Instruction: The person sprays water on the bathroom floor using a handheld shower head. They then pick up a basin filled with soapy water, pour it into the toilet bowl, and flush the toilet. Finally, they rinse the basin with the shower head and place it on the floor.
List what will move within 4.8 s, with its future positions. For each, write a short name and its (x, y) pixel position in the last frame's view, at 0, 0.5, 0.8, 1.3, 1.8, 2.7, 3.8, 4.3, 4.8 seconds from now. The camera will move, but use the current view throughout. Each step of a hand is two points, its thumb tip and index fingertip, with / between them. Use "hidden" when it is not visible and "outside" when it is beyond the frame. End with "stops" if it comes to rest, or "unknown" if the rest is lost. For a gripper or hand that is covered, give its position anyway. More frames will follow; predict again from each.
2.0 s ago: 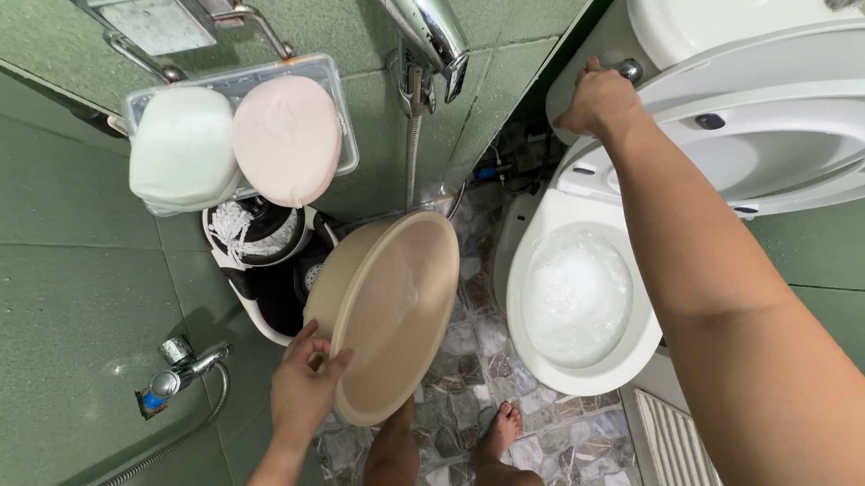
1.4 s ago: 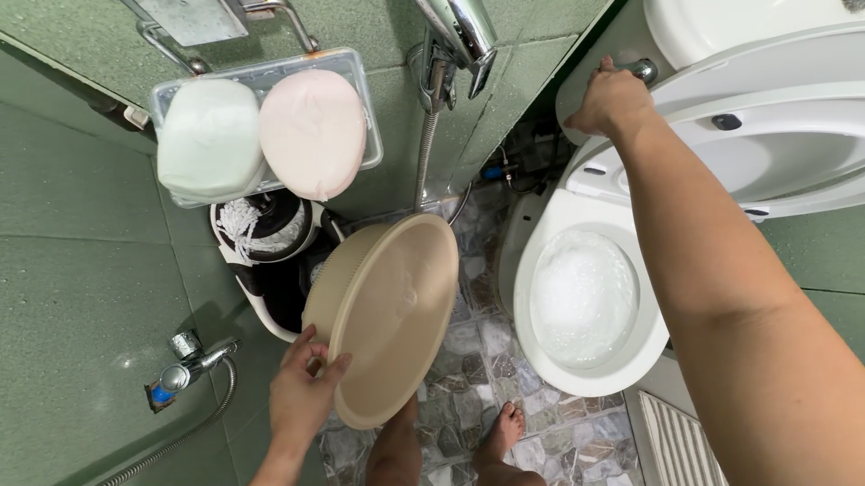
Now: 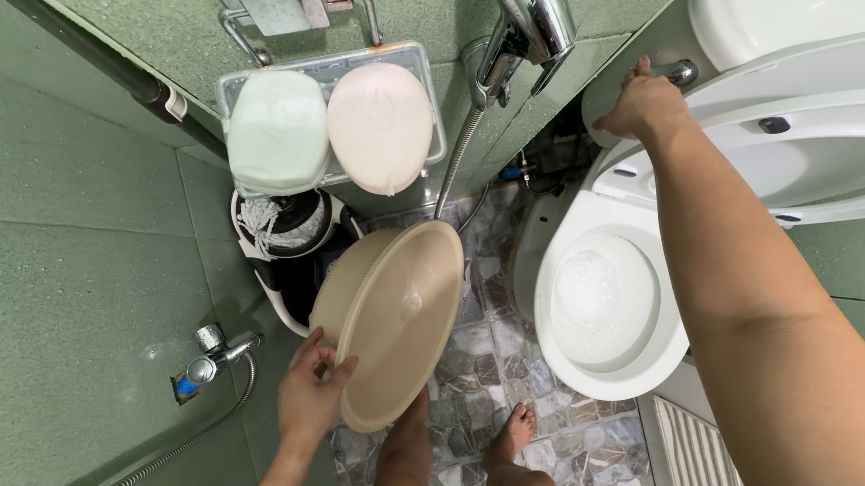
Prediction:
beige plastic basin: (391, 324) (395, 321) (396, 321) (389, 341) (391, 360) outside outside outside outside
chrome handheld shower head with hose: (535, 32) (535, 32) (535, 32) (535, 32) (547, 11) (754, 477) outside outside outside
left hand: (353, 359)/(338, 363) (358, 358)/(344, 359) (358, 358)/(343, 360) (351, 374)/(335, 375) (322, 402)/(308, 399) outside outside outside outside
right hand: (594, 129)/(632, 73) (596, 124)/(635, 75) (595, 124)/(632, 75) (602, 109)/(618, 83) (496, 27)/outside (732, 482)/outside outside outside outside

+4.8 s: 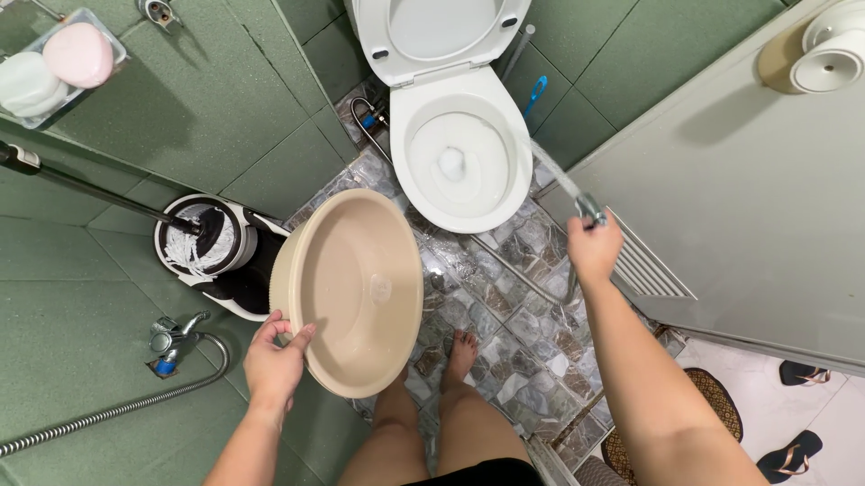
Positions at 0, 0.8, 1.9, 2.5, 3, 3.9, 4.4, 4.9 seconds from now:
beige plastic basin: (349, 292) (338, 297) (344, 302) (351, 303) (336, 307) (256, 327) (345, 375) outside
chrome handheld shower head with hose: (591, 212) (535, 180) (550, 268) (529, 224) (588, 240) (516, 247) (560, 219) (581, 263)
left hand: (311, 328)/(301, 332) (302, 336)/(292, 341) (311, 335)/(300, 341) (318, 336)/(308, 341) (301, 345)/(290, 352) (250, 381)/(246, 393) (381, 437)/(382, 448) outside
right hand: (577, 219)/(586, 225) (518, 189)/(524, 188) (539, 273)/(548, 275) (519, 237)/(528, 237) (571, 250)/(579, 255) (521, 260)/(518, 244) (564, 233)/(565, 217) (590, 268)/(576, 257)

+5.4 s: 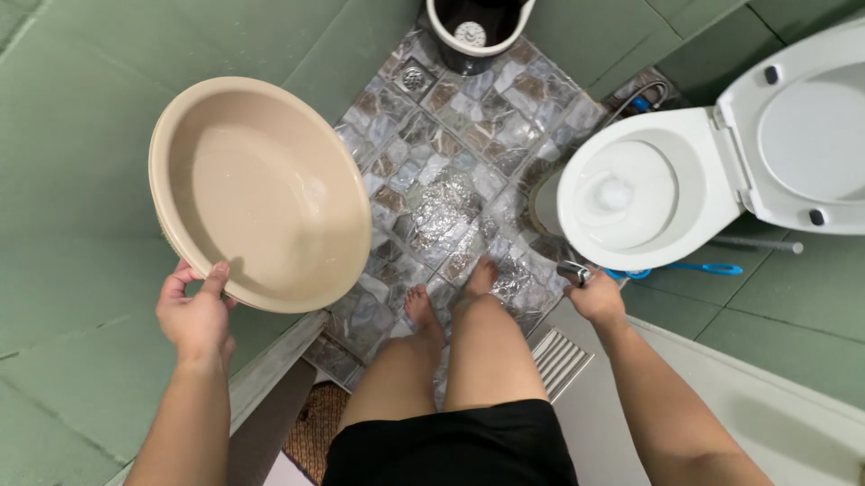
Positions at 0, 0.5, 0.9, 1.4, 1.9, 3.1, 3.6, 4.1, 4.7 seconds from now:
beige plastic basin: (259, 194) (226, 163) (245, 158) (242, 157) (294, 105) (282, 72) (276, 69) (280, 92) (237, 73)
chrome handheld shower head with hose: (574, 274) (583, 211) (588, 184) (540, 163) (574, 138) (569, 89) (547, 84) (554, 58) (521, 67)
left hand: (223, 265)/(210, 275) (191, 246)/(181, 255) (217, 231)/(208, 240) (218, 225)/(210, 232) (259, 146)/(243, 147) (237, 104)/(222, 97) (233, 108)/(215, 102) (247, 136)/(230, 131) (214, 129)/(200, 126)
right hand: (566, 287)/(569, 274) (572, 232)/(572, 234) (580, 201)/(581, 206) (533, 179)/(538, 186) (564, 151)/(579, 155) (554, 102)/(566, 105) (540, 101)/(547, 110) (552, 81)/(554, 85) (520, 86)/(523, 86)

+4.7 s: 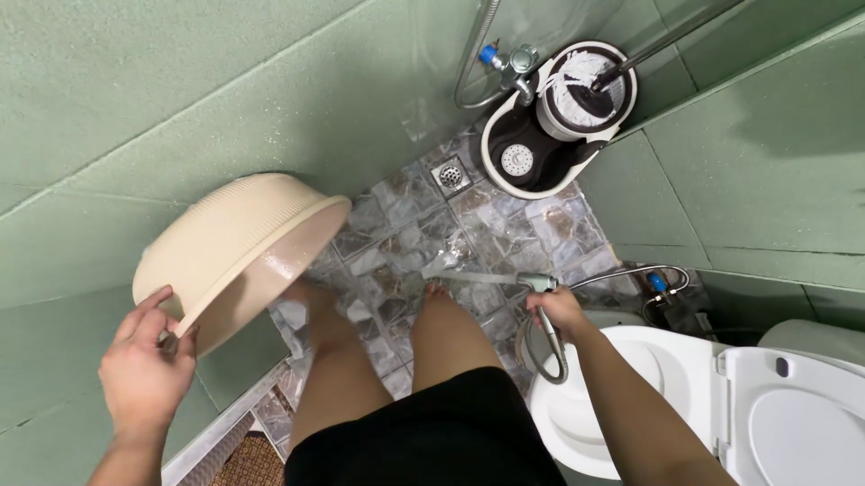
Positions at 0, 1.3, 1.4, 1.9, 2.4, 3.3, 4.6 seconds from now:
beige plastic basin: (241, 261) (329, 280) (333, 280) (483, 308) outside outside (349, 276)
chrome handheld shower head with hose: (538, 283) (468, 338) (441, 354) (531, 460) outside outside (523, 391)
left hand: (192, 327)/(177, 329) (275, 327)/(259, 326) (276, 327)/(260, 325) (384, 326)/(371, 322) outside (641, 475)/(642, 464) (265, 342)/(245, 350)
right hand: (530, 302)/(533, 303) (452, 364)/(459, 357) (432, 379)/(439, 374) (511, 459)/(523, 451) outside outside (512, 396)/(512, 407)

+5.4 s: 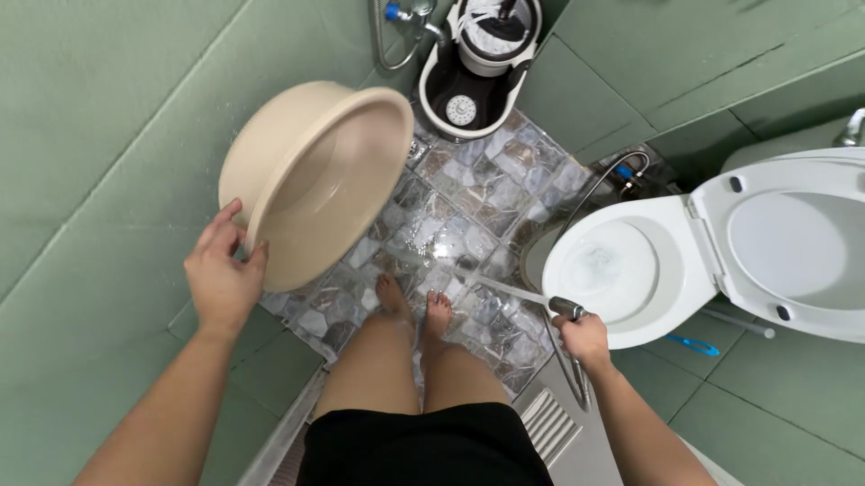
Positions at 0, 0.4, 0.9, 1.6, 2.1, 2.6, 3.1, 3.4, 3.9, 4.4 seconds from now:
beige plastic basin: (318, 182) (310, 176) (302, 178) (333, 194) (342, 231) (328, 260) (380, 214) (394, 219) (384, 258) (316, 284)
chrome handheld shower head with hose: (568, 311) (564, 286) (556, 281) (578, 354) (581, 354) (592, 296) outside outside hidden hidden
left hand: (259, 243)/(240, 245) (241, 228)/(221, 225) (233, 223)/(214, 220) (266, 237)/(248, 237) (286, 302)/(274, 312) (287, 331)/(273, 340) (330, 272)/(314, 276) (343, 274)/(331, 276) (334, 304)/(320, 304) (251, 333)/(239, 334)
right hand: (556, 318)/(561, 331) (551, 295)/(558, 312) (544, 292)/(554, 303) (558, 356)/(568, 351) (566, 361)/(570, 349) (575, 302)/(579, 294) outside outside (581, 257)/(585, 245) (541, 397)/(533, 391)

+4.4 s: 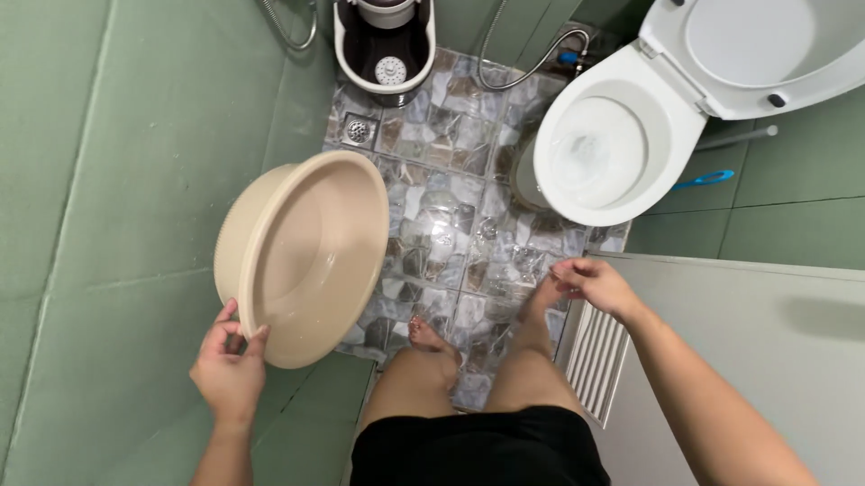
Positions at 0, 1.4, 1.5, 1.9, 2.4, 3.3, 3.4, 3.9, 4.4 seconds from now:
beige plastic basin: (304, 258) (201, 296) (191, 287) (228, 226) (220, 191) (510, 42) (539, 23) outside outside
left hand: (263, 326)/(252, 330) (174, 393)/(156, 402) (178, 382)/(161, 393) (214, 310)/(201, 316) (210, 272)/(194, 276) (203, 109)/(205, 61) (201, 114)/(201, 68) (265, 124)/(266, 87) (305, 2)/outside
right hand: (563, 275)/(556, 275) (522, 223)/(517, 227) (530, 204)/(524, 209) (540, 143)/(534, 149) (527, 140)/(523, 143) (578, 79)/(595, 77) (601, 82)/(608, 89) (673, 27)/(671, 36) outside

